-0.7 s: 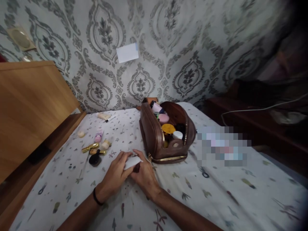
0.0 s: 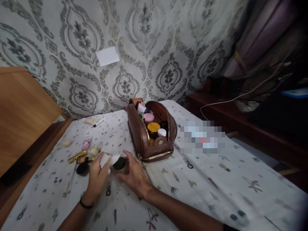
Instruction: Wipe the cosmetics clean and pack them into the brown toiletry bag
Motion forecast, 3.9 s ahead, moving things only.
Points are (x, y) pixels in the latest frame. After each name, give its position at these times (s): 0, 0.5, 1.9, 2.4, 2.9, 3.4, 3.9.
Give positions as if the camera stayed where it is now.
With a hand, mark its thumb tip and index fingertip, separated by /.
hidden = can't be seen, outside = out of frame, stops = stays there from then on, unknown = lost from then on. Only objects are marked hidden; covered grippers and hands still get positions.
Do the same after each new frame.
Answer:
jar with dark green lid: (120, 164) (121, 160) (150, 119) (156, 130) (156, 136) (156, 139) (154, 138)
white wipe: (109, 160) (113, 166) (109, 171) stops
left hand: (110, 156)/(111, 161) (112, 167)/(116, 157) (151, 123)/(153, 112) (156, 133)/(158, 128) (153, 138)/(157, 133) (152, 139)/(156, 135) (151, 138)/(148, 139)
right hand: (119, 174)/(122, 151) (118, 168)/(121, 153) (122, 172)/(119, 161) (122, 173)/(118, 164) (123, 173)/(119, 166) (123, 173)/(119, 168) (129, 174)/(124, 174)

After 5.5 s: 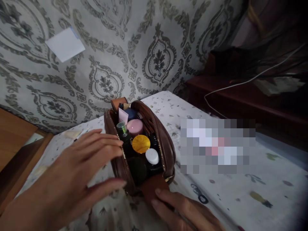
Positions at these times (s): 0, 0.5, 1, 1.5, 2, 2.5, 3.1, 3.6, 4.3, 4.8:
cream tube with white cap: (72, 134) (72, 134) (72, 134) (72, 134) (77, 135) (56, 142) (78, 200) (87, 188) (90, 184) (94, 183)
left hand: (120, 178)/(122, 158) (75, 207)/(81, 195) outside (40, 166)/(46, 163) (68, 137)/(75, 132) (60, 145)/(51, 146) (74, 219)/(78, 196) (84, 223)/(84, 202) (32, 210)/(40, 208) (54, 222)/(59, 209)

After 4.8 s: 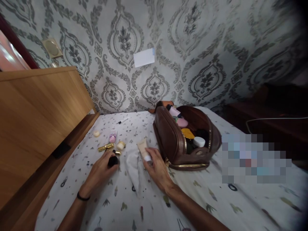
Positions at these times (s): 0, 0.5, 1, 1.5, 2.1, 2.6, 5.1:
jar with black lid: (113, 161) (116, 163) (116, 163) (116, 163) (115, 161) (114, 160) (155, 171)
left hand: (115, 163)/(117, 158) (107, 146)/(108, 147) (122, 146)/(122, 142) (123, 146)/(124, 143) (117, 162)/(118, 156) (130, 166)/(131, 168) unknown
right hand: (145, 159)/(144, 149) (146, 160)/(143, 149) (146, 160)/(144, 149) (146, 160)/(144, 149) (146, 160)/(142, 151) (142, 170)/(135, 165) (169, 170)/(153, 165)

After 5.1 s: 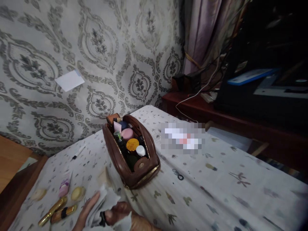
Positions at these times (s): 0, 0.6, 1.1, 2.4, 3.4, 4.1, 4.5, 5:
white wipe: hidden (100, 212) (97, 205) (88, 223) (88, 223) (89, 220) (90, 218) (92, 214)
jar with black lid: (104, 218) (98, 213) (101, 208) (103, 213) hidden hidden hidden hidden
small pale yellow jar: (77, 194) (77, 194) (77, 194) (76, 193) hidden (94, 224) (100, 211) (102, 212)
right hand: (102, 220)/(95, 214) (97, 228)/(93, 212) (93, 225)/(97, 198) outside/(99, 212) unknown

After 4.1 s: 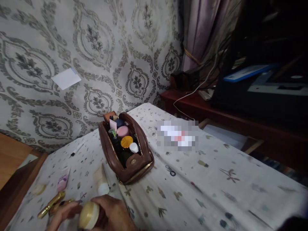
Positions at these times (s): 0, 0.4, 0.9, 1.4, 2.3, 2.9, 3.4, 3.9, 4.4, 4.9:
white wipe: (85, 214) (84, 213) (83, 211) outside outside stops
jar with black lid: hidden hidden hidden hidden (97, 219) (88, 206) (83, 198) (88, 193) (95, 198) (97, 205)
small pale yellow jar: (89, 216) (94, 206) (94, 211) (86, 214) (96, 194) (89, 208) (98, 209) (103, 211) hidden hidden
right hand: outside/(86, 208) outside/(92, 200) (86, 229)/(89, 212) (87, 225)/(86, 203) (93, 205)/(97, 184) (87, 222)/(87, 199) (96, 220)/(98, 204) (95, 230)/(104, 195) (94, 214)/(94, 190) (94, 226)/(93, 198)

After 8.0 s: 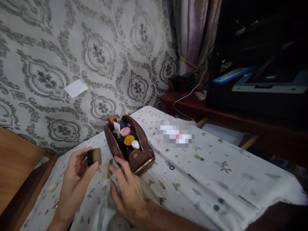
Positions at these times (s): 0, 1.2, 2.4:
jar with black lid: (94, 157) (122, 144) (120, 143)
left hand: (97, 160)/(90, 149) (118, 146)/(122, 142) (117, 150)/(121, 150)
right hand: (114, 184)/(107, 167) (119, 185)/(109, 172) (126, 167)/(116, 164)

